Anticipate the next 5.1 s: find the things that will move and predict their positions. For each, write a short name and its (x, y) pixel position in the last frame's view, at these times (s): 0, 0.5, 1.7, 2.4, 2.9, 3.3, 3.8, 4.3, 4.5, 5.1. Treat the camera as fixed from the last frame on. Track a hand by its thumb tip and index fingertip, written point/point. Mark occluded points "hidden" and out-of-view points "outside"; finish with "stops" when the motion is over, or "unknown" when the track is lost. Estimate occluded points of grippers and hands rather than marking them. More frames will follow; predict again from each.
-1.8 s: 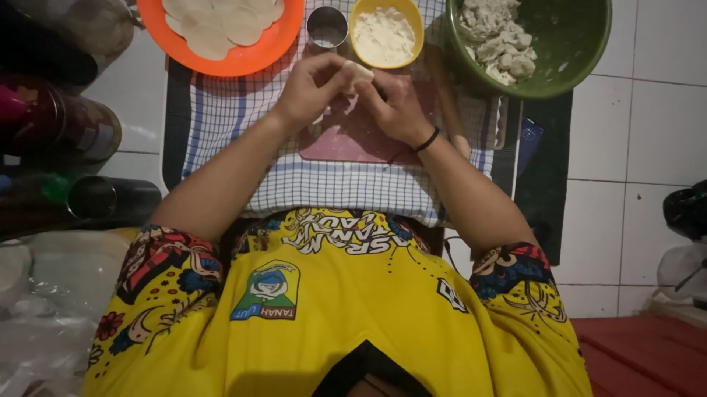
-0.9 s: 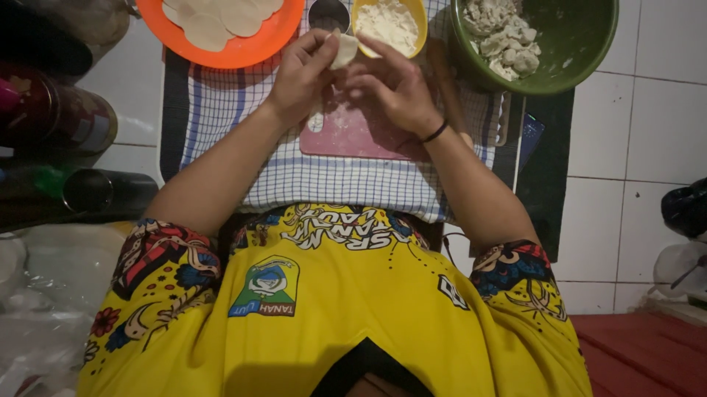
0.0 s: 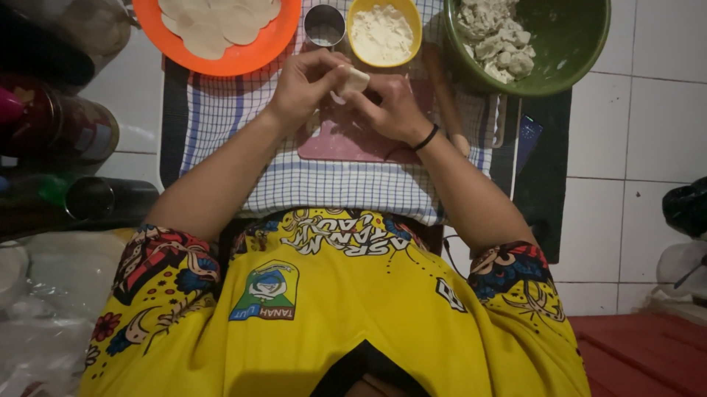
round dough wrapper: (352, 82) (360, 68) (354, 77) (353, 76) (348, 74) (345, 75) (350, 69) (354, 68) (349, 75) (350, 83)
left hand: (345, 74)/(348, 73) (344, 68)/(350, 61) (342, 60)/(350, 63) (346, 81)/(355, 63) (348, 75)/(348, 65) (352, 81)/(347, 80) (346, 63)/(356, 60) (341, 65)/(352, 63) (351, 75)/(358, 70) (348, 72)/(354, 69)
right hand: (348, 96)/(349, 98) (357, 83)/(352, 82) (351, 89)/(350, 94) (352, 91)/(353, 98) (350, 91)/(340, 77) (343, 100)/(344, 96) (350, 88)/(346, 91) (352, 85)/(355, 101) (352, 92)/(354, 102) (350, 92)/(352, 101)

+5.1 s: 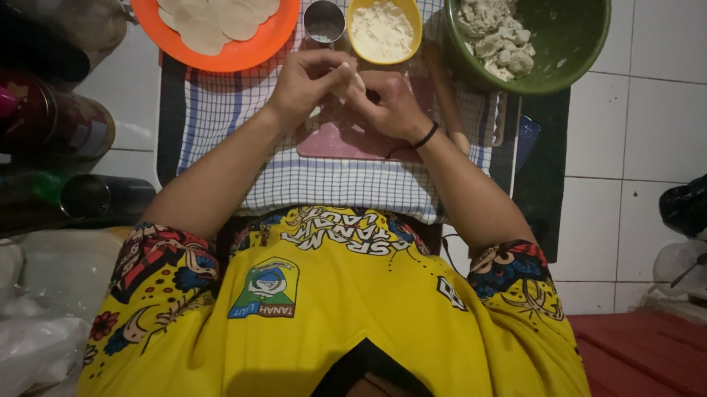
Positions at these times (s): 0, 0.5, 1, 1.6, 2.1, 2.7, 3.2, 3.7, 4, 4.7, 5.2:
right hand: (350, 92)/(353, 101) (355, 82)/(350, 79) (349, 88)/(340, 79) (350, 89)/(345, 80) (347, 95)/(343, 90) (350, 92)/(354, 101) (349, 95)/(351, 101) (351, 92)/(348, 93) (354, 89)/(352, 91) (347, 92)/(351, 99) (352, 95)/(341, 85)

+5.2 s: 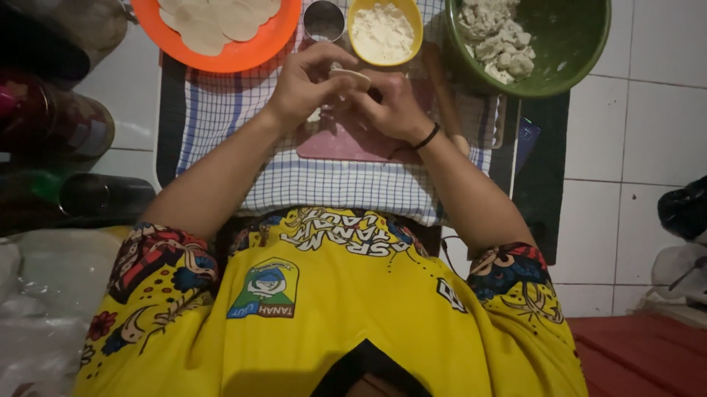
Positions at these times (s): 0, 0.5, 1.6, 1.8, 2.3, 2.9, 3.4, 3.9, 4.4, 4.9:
round dough wrapper: (350, 79) (357, 75) (354, 76) (353, 81) (356, 72) (351, 70) (346, 76) (357, 64) (356, 76) (357, 72)
left hand: (354, 83)/(354, 65) (349, 71)/(351, 65) (336, 55)/(344, 56) (330, 50)/(336, 66) (347, 71)/(350, 68) (348, 71)/(351, 59) (346, 71)/(344, 66) (344, 63)/(349, 59) (349, 70)/(348, 76) (348, 68)/(349, 71)
right hand: (350, 95)/(340, 84) (353, 87)/(344, 80) (354, 87)/(349, 82) (352, 91)/(344, 81) (350, 85)/(348, 83) (351, 85)/(349, 94) (344, 93)/(351, 105) (356, 79)/(357, 90) (349, 88)/(354, 102) (354, 88)/(345, 89)

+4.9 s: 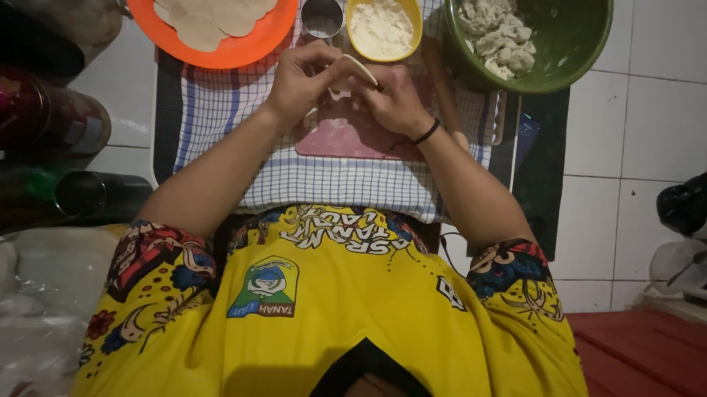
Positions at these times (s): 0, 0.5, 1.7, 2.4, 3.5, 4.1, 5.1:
round dough wrapper: (357, 71) (354, 60) (346, 61) (340, 62) (334, 57) stops
left hand: (348, 66)/(349, 70) (341, 58)/(342, 65) (337, 51)/(342, 55) (331, 48)/(339, 50) (322, 42)/(334, 47) (322, 44)/(333, 49) (326, 41)/(339, 43)
right hand: (354, 87)/(345, 87) (361, 73)/(354, 78) (351, 86)/(349, 77) (351, 97)/(346, 93) (350, 87)/(361, 100) (347, 92)/(348, 99) (365, 91)/(356, 91)

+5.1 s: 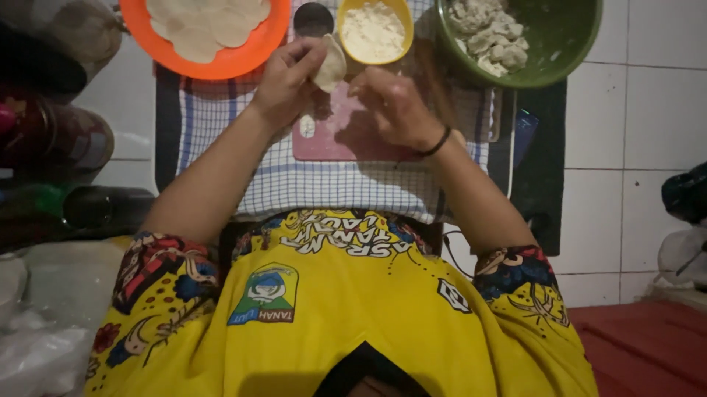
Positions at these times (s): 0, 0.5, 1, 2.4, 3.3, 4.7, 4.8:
round dough wrapper: (329, 64) (333, 66) (332, 68) (345, 77) (346, 91) (349, 85) (349, 86)
left hand: (320, 49)/(333, 50) (323, 51)/(333, 54) (322, 51)/(333, 56) (342, 63)/(347, 66) (354, 74)/(353, 60) (337, 65)/(346, 66) (346, 77)/(347, 70)

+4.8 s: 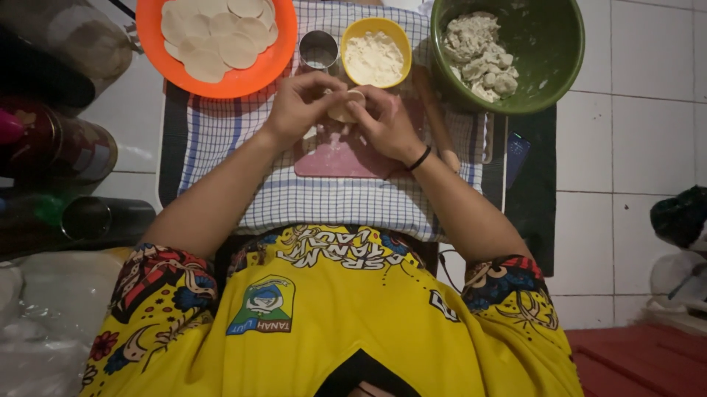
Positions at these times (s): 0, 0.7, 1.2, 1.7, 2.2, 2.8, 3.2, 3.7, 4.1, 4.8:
left hand: (343, 98)/(344, 90) (345, 98)/(347, 94) (349, 99)/(348, 94) (345, 90)/(342, 89) (346, 94)/(342, 84) (340, 83)/(344, 87) (344, 99)/(342, 81) stops
right hand: (351, 109)/(345, 99) (353, 111)/(346, 101) (356, 112)/(347, 99) (353, 114)/(348, 88) (348, 111)/(346, 82) (360, 94)/(347, 91) (356, 97)/(348, 90) (355, 99)/(350, 91) (354, 99)/(348, 94) (350, 104)/(349, 101)

